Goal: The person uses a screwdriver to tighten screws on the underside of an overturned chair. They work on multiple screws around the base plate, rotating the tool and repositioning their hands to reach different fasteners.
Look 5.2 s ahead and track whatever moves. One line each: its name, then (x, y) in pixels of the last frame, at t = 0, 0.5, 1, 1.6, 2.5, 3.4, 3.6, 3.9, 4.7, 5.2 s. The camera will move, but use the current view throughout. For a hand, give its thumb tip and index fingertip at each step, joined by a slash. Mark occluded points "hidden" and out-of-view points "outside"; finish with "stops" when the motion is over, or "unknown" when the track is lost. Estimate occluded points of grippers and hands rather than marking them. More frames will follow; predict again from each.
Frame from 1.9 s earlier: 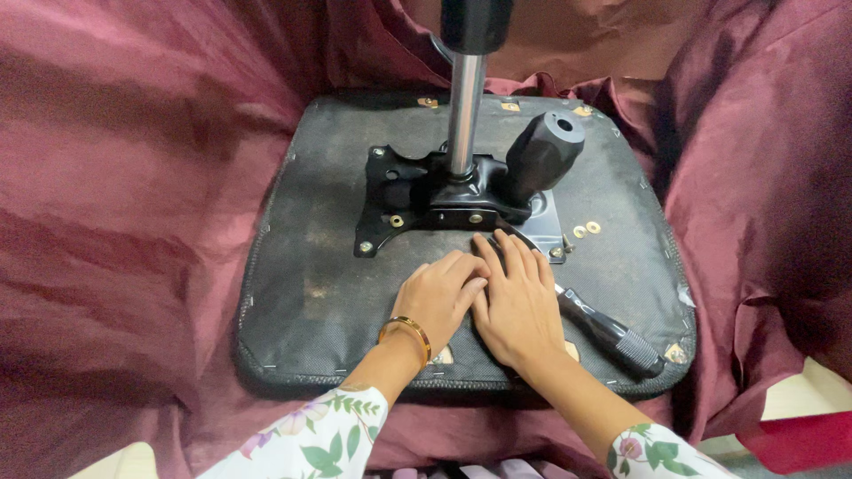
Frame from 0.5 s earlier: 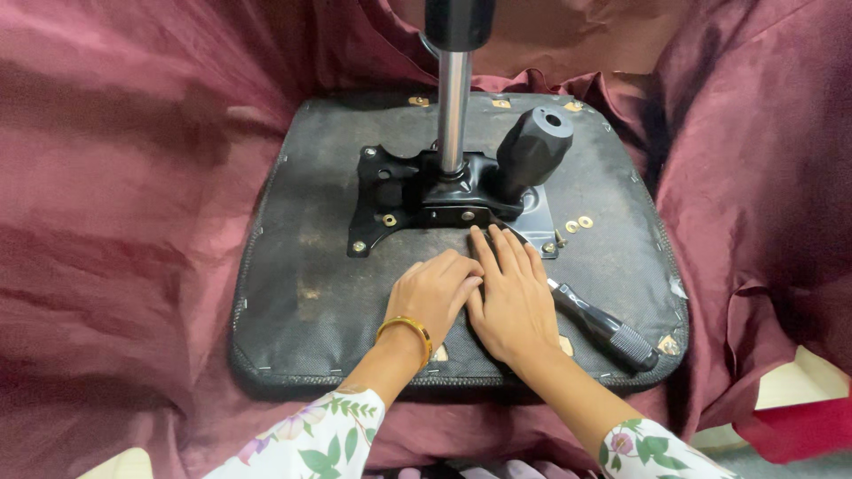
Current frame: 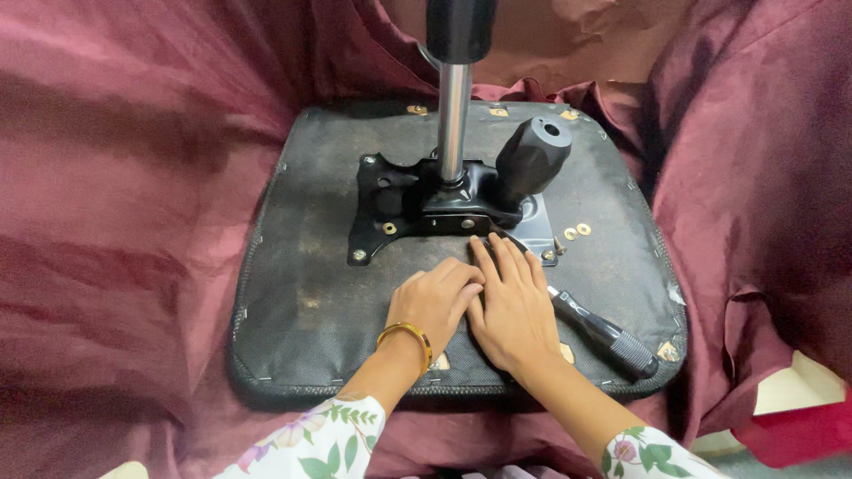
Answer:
left hand: (475, 286)/(476, 281) (476, 293)/(476, 281) (477, 294)/(481, 281) (470, 288)/(469, 281) (465, 291)/(471, 285) (466, 288)/(472, 273) (463, 290)/(471, 284) (461, 287)/(472, 282) (451, 306)/(471, 281) (453, 299)/(471, 283)

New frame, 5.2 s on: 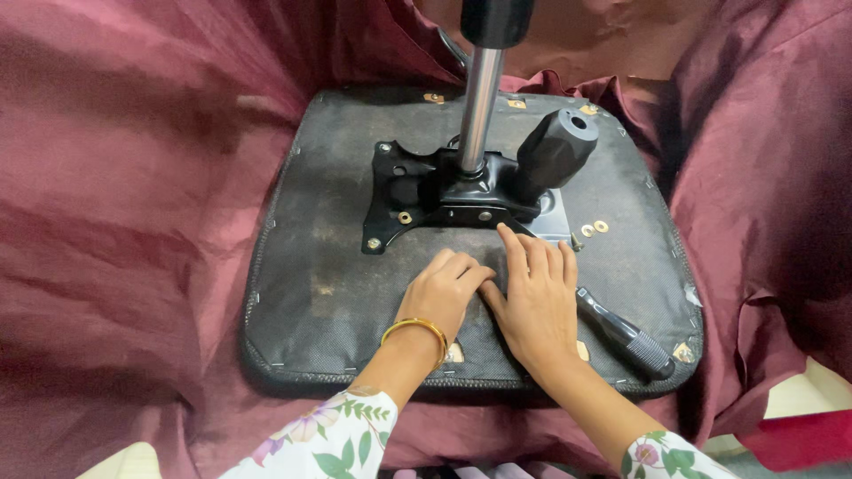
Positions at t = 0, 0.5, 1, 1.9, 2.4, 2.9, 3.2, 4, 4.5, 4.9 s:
left hand: (468, 291)/(487, 274) (475, 292)/(479, 284) (475, 290)/(488, 270) (476, 283)/(479, 277) (472, 289)/(485, 267) (474, 276)/(477, 268) (465, 272)/(468, 264) (472, 271)/(460, 211) (473, 268)/(461, 216) (477, 268)/(460, 206)
right hand: (482, 280)/(505, 224) (486, 287)/(500, 226) (485, 277)/(511, 222) (484, 280)/(508, 223) (484, 277)/(508, 222) (481, 277)/(508, 223) (479, 273)/(508, 222) (498, 274)/(484, 241) (487, 273)/(492, 241) (483, 269)/(517, 217)

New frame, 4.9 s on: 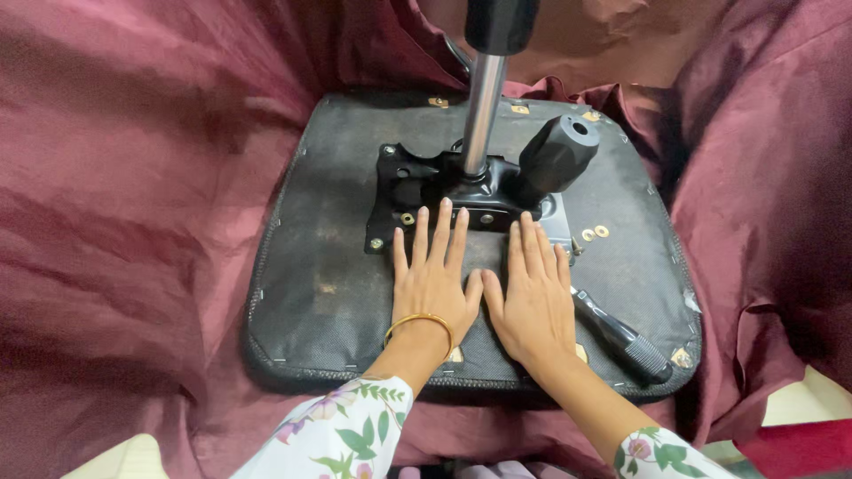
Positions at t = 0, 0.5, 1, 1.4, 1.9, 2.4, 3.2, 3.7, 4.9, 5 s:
black-handled screwdriver: (603, 321) (603, 321) (603, 321) (577, 303) (609, 284) (638, 277) (646, 271) (646, 277) (714, 258) (715, 249)
left hand: (478, 271)/(461, 209) (480, 274)/(471, 218) (481, 271)/(462, 225) (478, 271)/(461, 224) (510, 305)/(488, 251) (580, 326)/(569, 263) (594, 309)/(569, 249) (580, 330)/(552, 268) (590, 338)/(560, 271) (591, 339)/(558, 270)
right hand: (484, 272)/(518, 221) (500, 276)/(489, 231) (496, 321)/(495, 276) (586, 326)/(583, 281) (621, 290)/(612, 267) (645, 284)/(639, 275) (627, 291)/(652, 272) (628, 294)/(681, 266) (768, 255)/(817, 239) (752, 241)/(811, 217)

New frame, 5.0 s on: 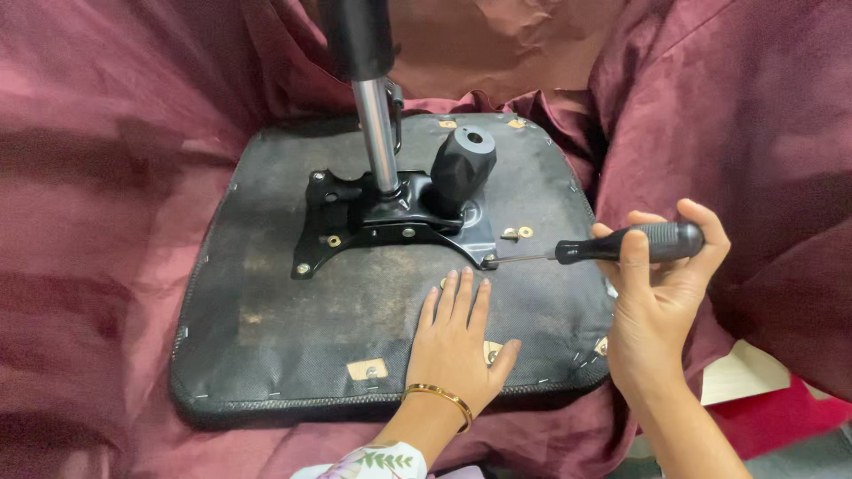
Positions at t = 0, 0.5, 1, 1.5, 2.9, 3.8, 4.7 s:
black-handled screwdriver: (592, 249) (572, 227) (548, 213) (527, 209) (511, 163) (507, 154) (511, 152)
left hand: (516, 345)/(481, 280) (516, 343)/(483, 279) (516, 343)/(481, 278) (512, 334)/(481, 265) (522, 193)/(513, 152) (517, 178)/(514, 130) (538, 186)/(515, 143)
right hand: (631, 238)/(681, 211) (585, 208)/(635, 179) (531, 178)/(580, 141) (523, 169)/(558, 127) (518, 141)/(521, 93) (496, 141)/(519, 99) (502, 148)/(513, 107)

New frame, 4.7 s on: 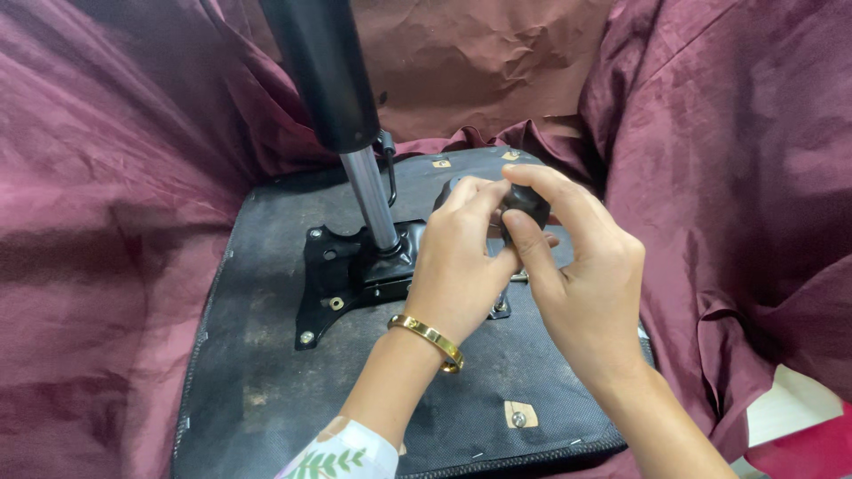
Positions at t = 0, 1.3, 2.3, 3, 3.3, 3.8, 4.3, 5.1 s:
black-handled screwdriver: (519, 216) (521, 216) (547, 216) (513, 217) (525, 213) (524, 223) (530, 218) (520, 223)
left hand: (551, 239)/(519, 192) (525, 240)/(519, 174) (543, 244)/(541, 178) (529, 232)/(510, 172) (532, 237)/(528, 175) (550, 242)/(517, 179) (530, 237)/(519, 193) (532, 241)/(518, 193)
right hand: (509, 211)/(517, 167) (502, 219)/(533, 161) (520, 209)/(565, 165) (511, 208)/(511, 165) (505, 212)/(533, 167) (543, 211)/(546, 178) (511, 215)/(544, 176) (518, 207)/(544, 174)

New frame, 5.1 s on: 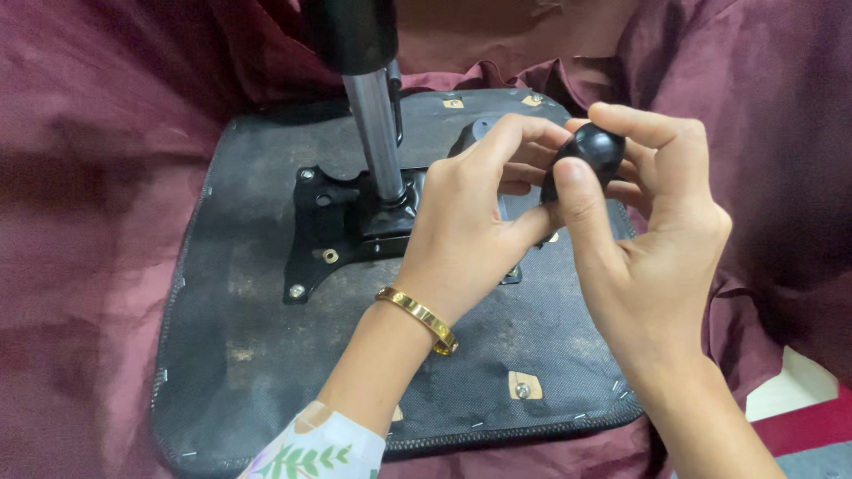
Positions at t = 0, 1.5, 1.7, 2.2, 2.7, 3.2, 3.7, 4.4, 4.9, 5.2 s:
black-handled screwdriver: (566, 177) (567, 187) (578, 186) (567, 183) (574, 200) (548, 183) (551, 175) (545, 169) (556, 192) (568, 197)
left hand: (575, 201)/(565, 139) (581, 227)/(573, 124) (591, 216)/(572, 153) (584, 209)/(571, 150) (606, 227)/(582, 170) (574, 230)/(547, 148) (574, 196)/(538, 138) (569, 205)/(543, 123) (589, 216)/(557, 161) (605, 231)/(586, 199)
right hand: (569, 156)/(608, 114) (577, 182)/(657, 154) (566, 176)/(656, 133) (579, 165)/(592, 117) (596, 169)/(627, 114) (569, 170)/(584, 116) (569, 168)/(581, 114) (557, 161)/(576, 110) (563, 156)/(590, 130) (586, 167)/(597, 149)

